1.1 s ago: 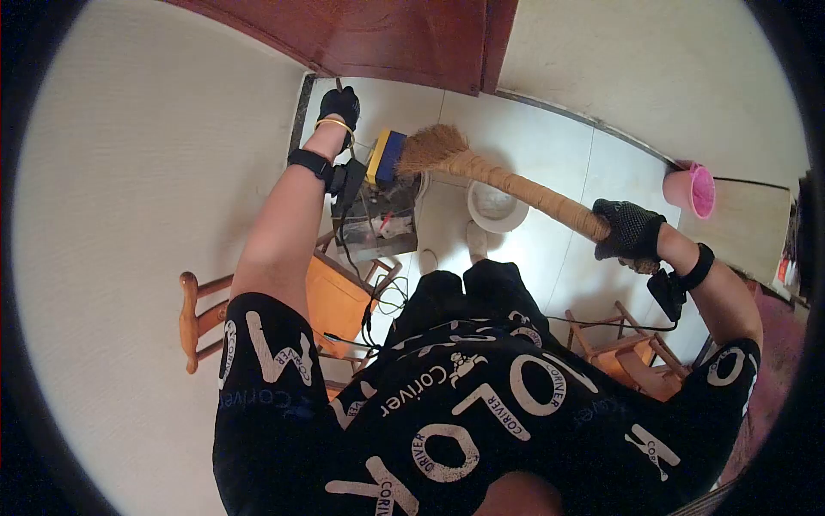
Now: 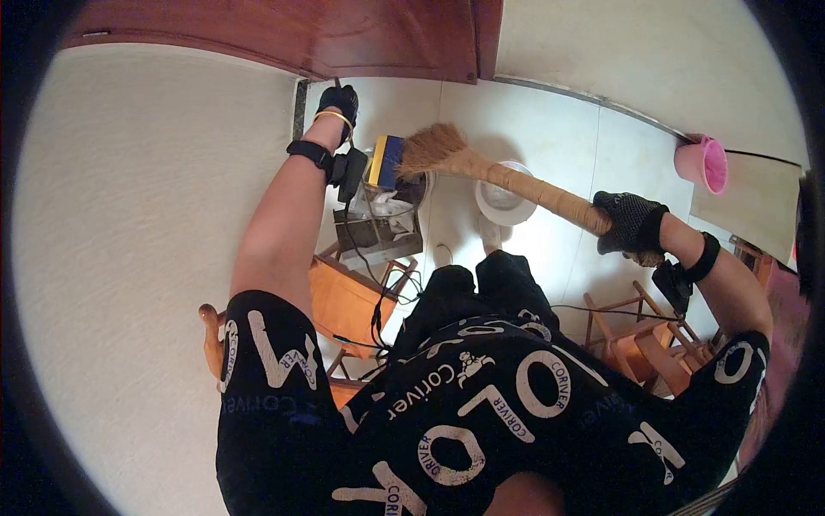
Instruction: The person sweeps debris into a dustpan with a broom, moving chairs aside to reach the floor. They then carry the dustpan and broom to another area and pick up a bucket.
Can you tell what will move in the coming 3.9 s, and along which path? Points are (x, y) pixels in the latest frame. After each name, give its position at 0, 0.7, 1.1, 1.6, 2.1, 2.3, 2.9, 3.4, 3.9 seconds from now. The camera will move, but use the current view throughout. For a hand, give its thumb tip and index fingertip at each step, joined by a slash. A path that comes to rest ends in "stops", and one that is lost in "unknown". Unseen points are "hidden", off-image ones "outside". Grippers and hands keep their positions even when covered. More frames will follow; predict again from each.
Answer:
straw broom: (516, 182) (522, 185) (523, 186) (520, 185) (511, 175) (509, 174) (560, 166) (625, 162) (646, 144)
long-handled metal dustpan: (382, 226) (372, 231) (381, 247) (375, 244) (368, 247) (356, 259) (397, 187) (574, 121) (587, 102)
left hand: (341, 84)/(344, 97) (354, 85)/(354, 91) (343, 88)/(345, 95) (296, 135)/(299, 147) (305, 276)/(299, 260) (300, 286)/(298, 273) (353, 190)/(358, 189) (514, 72)/(514, 71) (576, 102)/(577, 101)
right hand: (603, 247)/(605, 215) (605, 251)/(607, 220) (605, 253)/(608, 222) (603, 254)/(605, 221) (601, 250)/(605, 218) (598, 250)/(606, 220) (591, 255)/(598, 241) (603, 231)/(613, 230) (638, 193)/(638, 199)

